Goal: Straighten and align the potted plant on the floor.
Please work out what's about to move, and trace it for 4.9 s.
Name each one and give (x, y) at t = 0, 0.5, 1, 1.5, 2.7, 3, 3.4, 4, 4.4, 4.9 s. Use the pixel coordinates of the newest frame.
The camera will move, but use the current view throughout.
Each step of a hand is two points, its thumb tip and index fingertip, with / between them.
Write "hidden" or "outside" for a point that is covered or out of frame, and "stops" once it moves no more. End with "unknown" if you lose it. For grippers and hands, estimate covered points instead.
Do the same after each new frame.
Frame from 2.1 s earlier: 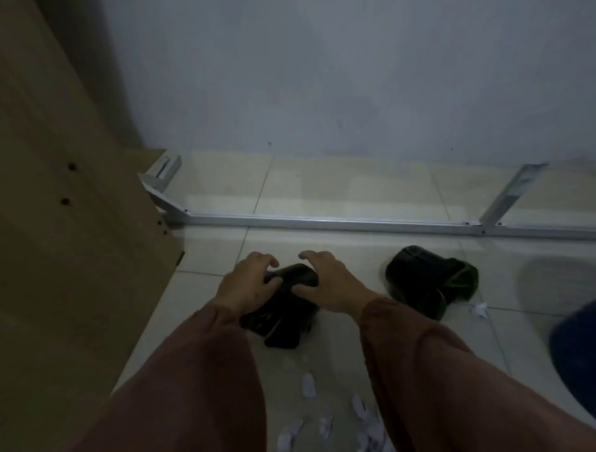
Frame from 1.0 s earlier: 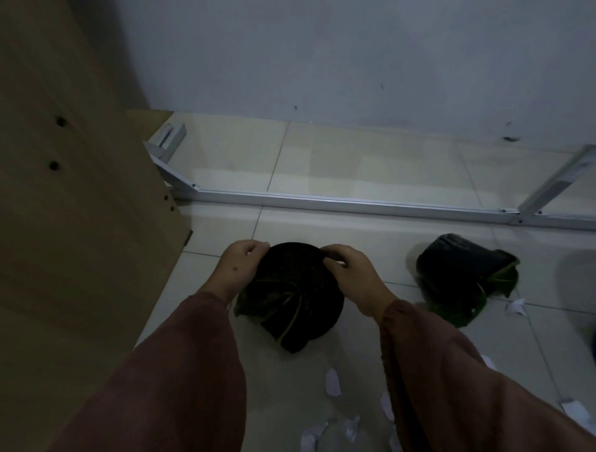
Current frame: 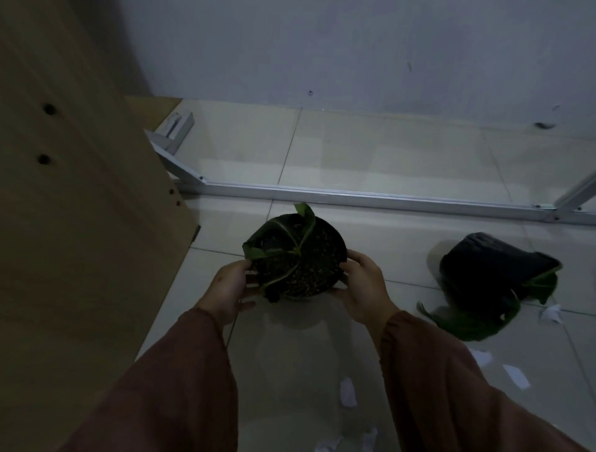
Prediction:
black potted plant with narrow leaves: (298, 255) (284, 234) (283, 232) (278, 235) stops
black potted plant with broad leaves: (491, 280) (491, 280) (491, 280) (491, 280) (496, 276) (495, 267) (474, 252) (401, 239) (382, 231) (373, 236)
left hand: (256, 260)/(266, 270) (242, 242)/(254, 241) (241, 244)/(254, 249) (343, 241)/(323, 221) (536, 288)/(507, 278) (518, 270)/(501, 266) (460, 261)/(451, 259) (384, 254)/(376, 249) (362, 250)/(351, 241) (353, 256)/(335, 246)
right hand: (337, 264)/(335, 251) (322, 238)/(322, 233) (326, 235)/(324, 236) (395, 251)/(394, 244) (536, 261)/(526, 251) (535, 255)/(527, 241) (528, 274)/(530, 263) (440, 257)/(435, 250) (414, 248)/(411, 242) (404, 252)/(407, 249)

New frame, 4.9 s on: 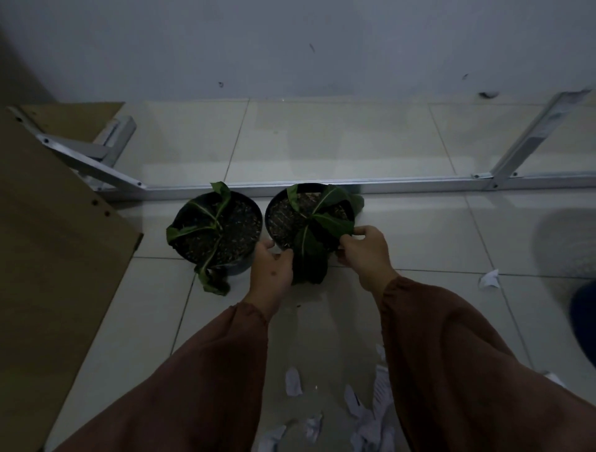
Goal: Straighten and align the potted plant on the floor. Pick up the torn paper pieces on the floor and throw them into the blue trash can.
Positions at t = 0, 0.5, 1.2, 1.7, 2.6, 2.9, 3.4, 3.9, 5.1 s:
handful of torn white paper: hidden outside outside outside (360, 451) (368, 439) (371, 426) (387, 402) outside
left hand: (287, 246)/(272, 239) (289, 320)/(270, 310) (341, 439)/(325, 414) outside outside/(311, 442) outside/(309, 428) outside/(367, 405) (400, 417)/(398, 400) outside
right hand: (339, 237)/(344, 233) (380, 301)/(386, 290) (372, 411)/(377, 370) outside outside/(376, 397) (375, 441)/(396, 386) (363, 443)/(369, 386) (385, 420)/(381, 387) outside

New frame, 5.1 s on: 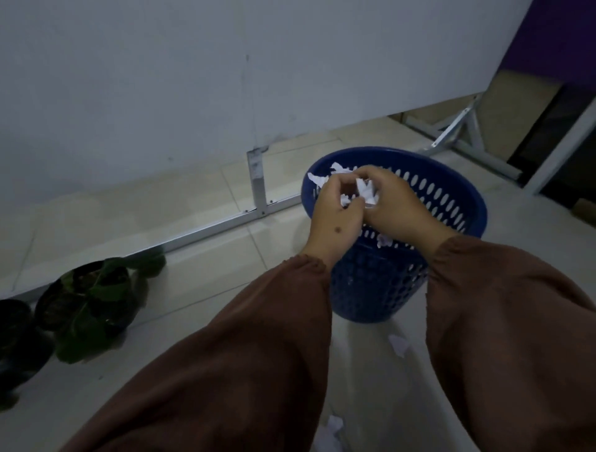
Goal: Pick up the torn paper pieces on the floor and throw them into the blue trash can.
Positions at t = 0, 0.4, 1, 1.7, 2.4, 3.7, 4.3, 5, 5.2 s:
small bunch of torn white paper: hidden hidden hidden (316, 339) (306, 341) (320, 239) hidden hidden hidden
left hand: (357, 199)/(363, 186) (363, 203)/(372, 198) (349, 274)/(354, 256) (315, 341)/(310, 321) (308, 344)/(306, 327) (314, 246)/(324, 229) (303, 303)/(308, 282) outside/(234, 428) outside/(245, 427)
right hand: (346, 203)/(345, 180) (360, 222)/(363, 194) (380, 265)/(373, 248) (374, 356)/(375, 346) (309, 353)/(301, 331) (326, 236)/(317, 228) (326, 311)/(321, 283) outside/(298, 411) outside/(278, 421)

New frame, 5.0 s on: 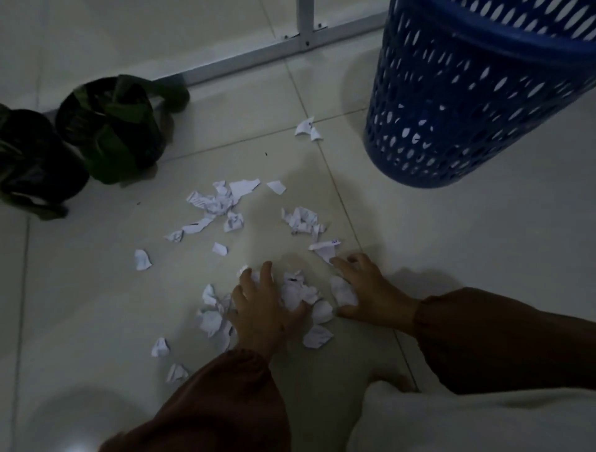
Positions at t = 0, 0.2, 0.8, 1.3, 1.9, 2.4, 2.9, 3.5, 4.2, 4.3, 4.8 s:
handful of torn white paper: (307, 296) (305, 296) (294, 272) (301, 193) outside hidden hidden hidden hidden hidden hidden
handful of torn white paper: (218, 204) (218, 204) (218, 204) (218, 204) (218, 204) (218, 204) (218, 204) (218, 204) (252, 201) (250, 207) (239, 215)
left hand: (307, 300)/(268, 260) (311, 312)/(278, 262) (295, 274)/(285, 250) (297, 198)/(292, 169) outside outside (321, 70)/(316, 29) (276, 146)/(266, 124) (244, 196)/(235, 180) (227, 206)/(205, 190) (223, 204)/(202, 194)
right hand: (332, 311)/(331, 257) (315, 319)/(311, 262) (297, 286)/(287, 262) (301, 207)/(294, 186) outside outside (332, 76)/(331, 39) (300, 145)/(301, 116) (275, 223)/(277, 180) (281, 240)/(285, 187) (237, 237)/(236, 178)

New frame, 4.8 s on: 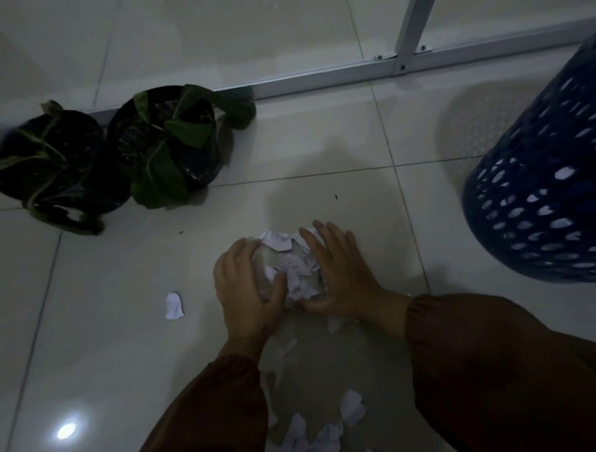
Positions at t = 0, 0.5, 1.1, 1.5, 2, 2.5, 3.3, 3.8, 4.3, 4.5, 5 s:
handful of torn white paper: (292, 267) (293, 275) (321, 262) (438, 134) hidden hidden hidden hidden hidden hidden hidden
handful of torn white paper: (319, 430) (319, 430) (319, 430) hidden hidden hidden (282, 437) (284, 424) (278, 423) (285, 408) (283, 382)
left hand: (283, 267)/(257, 243) (302, 276)/(283, 248) (320, 250)/(322, 234) (465, 108)/(451, 90) unknown
right hand: (290, 302)/(299, 228) (286, 299)/(287, 254) (321, 263)/(317, 254) (412, 146)/(422, 126) outside outside outside/(322, 397) (317, 412)/(296, 366) outside/(300, 402) (301, 421)/(293, 357) (312, 442)/(289, 374)

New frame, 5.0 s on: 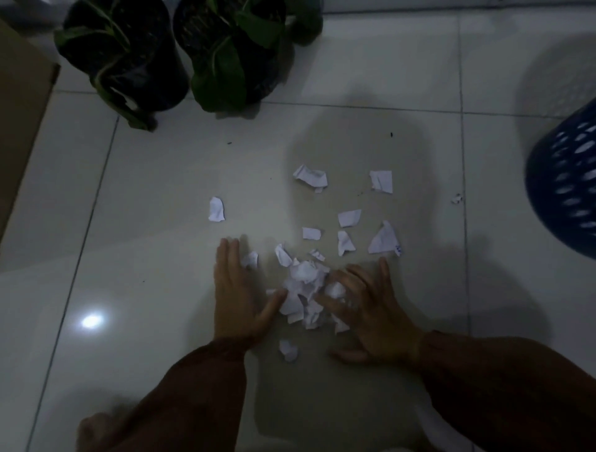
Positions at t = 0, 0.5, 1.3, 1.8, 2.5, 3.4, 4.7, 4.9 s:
handful of torn white paper: (309, 293) (313, 292) (324, 267) (307, 278) (305, 262) (328, 231) hidden hidden
left hand: (288, 285)/(239, 238) (265, 218)/(231, 194) (333, 211)/(332, 190) (304, 339)/(271, 254) (327, 276)/(296, 224) (337, 226)/(333, 202) unknown
right hand: (325, 346)/(316, 287) (369, 202)/(389, 170) (334, 231)/(338, 205) (322, 320)/(314, 253) (296, 296)/(296, 233) (326, 228)/(328, 220) outside unknown

